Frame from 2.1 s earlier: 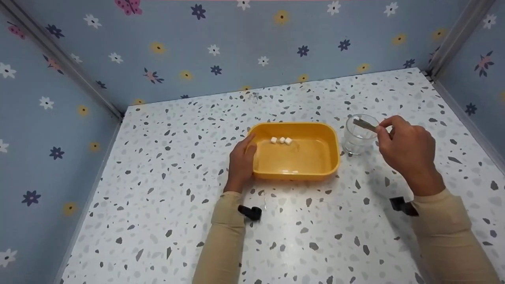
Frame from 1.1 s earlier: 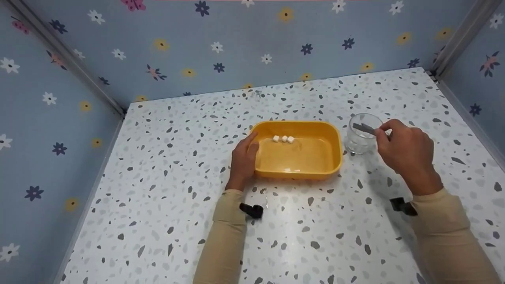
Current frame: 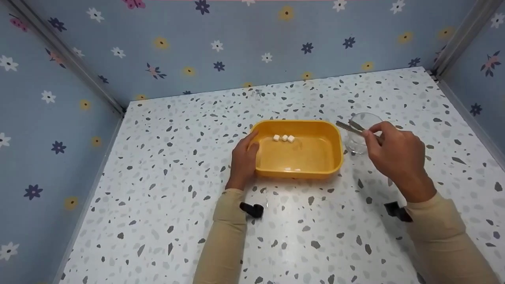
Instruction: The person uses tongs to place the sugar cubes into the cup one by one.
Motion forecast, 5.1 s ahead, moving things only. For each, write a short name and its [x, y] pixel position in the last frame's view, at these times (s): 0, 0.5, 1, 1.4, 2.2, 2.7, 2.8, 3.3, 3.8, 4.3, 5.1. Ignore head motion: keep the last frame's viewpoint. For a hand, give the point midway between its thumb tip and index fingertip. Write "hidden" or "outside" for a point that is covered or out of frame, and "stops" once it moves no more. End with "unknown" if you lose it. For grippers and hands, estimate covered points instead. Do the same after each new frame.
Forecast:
metal tongs: [357, 130] [343, 136] [328, 145] [317, 147] [305, 141] [304, 143] [304, 143] [305, 143] [306, 144] [306, 144] [306, 140]
right hand: [363, 129] [348, 135] [330, 142] [319, 144] [303, 139] [302, 145] [304, 147] [306, 147] [306, 147] [309, 148] [312, 146]

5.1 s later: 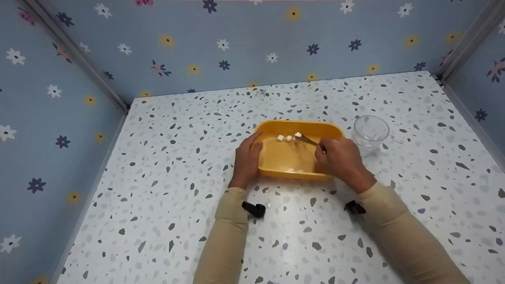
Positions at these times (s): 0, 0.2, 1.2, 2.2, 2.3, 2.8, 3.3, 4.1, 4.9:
metal tongs: [310, 141] [310, 139] [319, 138] [356, 124] [361, 123] [375, 120] [381, 126] [381, 133] [379, 133]
white sugar cube: [298, 135] [298, 132] [307, 130] [341, 111] [345, 110] [359, 107] [368, 117] [367, 126] hidden
right hand: [315, 147] [316, 146] [323, 146] [360, 130] [366, 128] [381, 127] [389, 133] [387, 138] [385, 137]

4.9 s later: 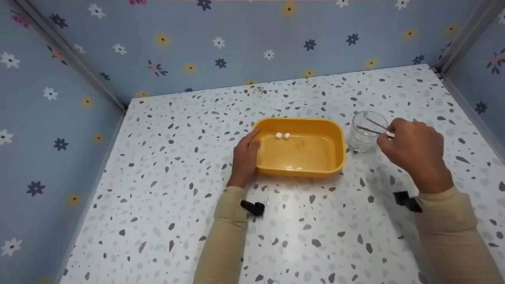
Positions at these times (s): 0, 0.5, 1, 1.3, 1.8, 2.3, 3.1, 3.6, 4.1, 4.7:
metal tongs: [377, 129] [378, 125] [375, 121] [369, 122] [359, 125] [344, 131] [326, 138] [319, 140] [307, 143] [303, 140]
right hand: [384, 132] [384, 128] [381, 125] [375, 126] [364, 127] [345, 133] [328, 141] [321, 143] [308, 146] [303, 143]

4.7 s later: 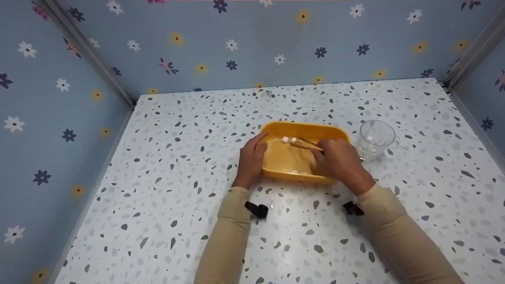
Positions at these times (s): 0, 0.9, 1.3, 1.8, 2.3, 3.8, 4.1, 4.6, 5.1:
metal tongs: [310, 145] [305, 147] [306, 147] [308, 148] [311, 145] [334, 141] [339, 139] [352, 134] [361, 131]
white sugar cube: [294, 140] [292, 141] [294, 142] [296, 144] [298, 140] [322, 133] [326, 130] [338, 125] [347, 122]
right hand: [310, 148] [305, 150] [309, 151] [310, 150] [315, 147] [339, 145] [343, 142] [356, 138] [367, 134]

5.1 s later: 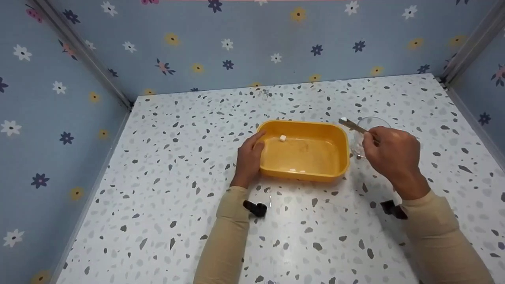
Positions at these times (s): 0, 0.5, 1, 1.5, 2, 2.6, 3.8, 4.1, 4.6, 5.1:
metal tongs: [357, 128] [369, 125] [377, 125] [377, 130] [377, 132] [378, 129] [379, 121] [373, 121] [359, 127] [346, 134]
white sugar cube: [344, 119] [355, 117] [365, 118] [365, 123] [366, 126] hidden hidden hidden hidden hidden
right hand: [364, 131] [377, 128] [388, 128] [387, 135] [388, 139] [393, 138] [386, 126] [380, 125] [364, 130] [352, 136]

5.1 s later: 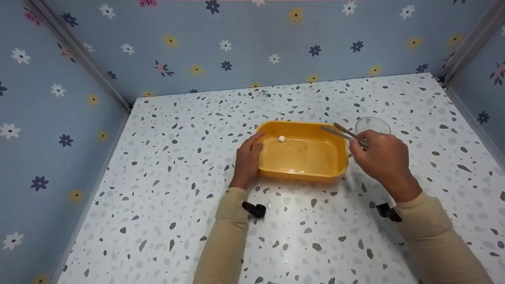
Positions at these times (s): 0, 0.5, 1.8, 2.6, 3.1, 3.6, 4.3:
metal tongs: [345, 134] [335, 141] [322, 150] [316, 145] [310, 143] [308, 143] [303, 145]
right hand: [350, 136] [340, 143] [327, 151] [318, 146] [314, 146] [312, 146] [305, 146]

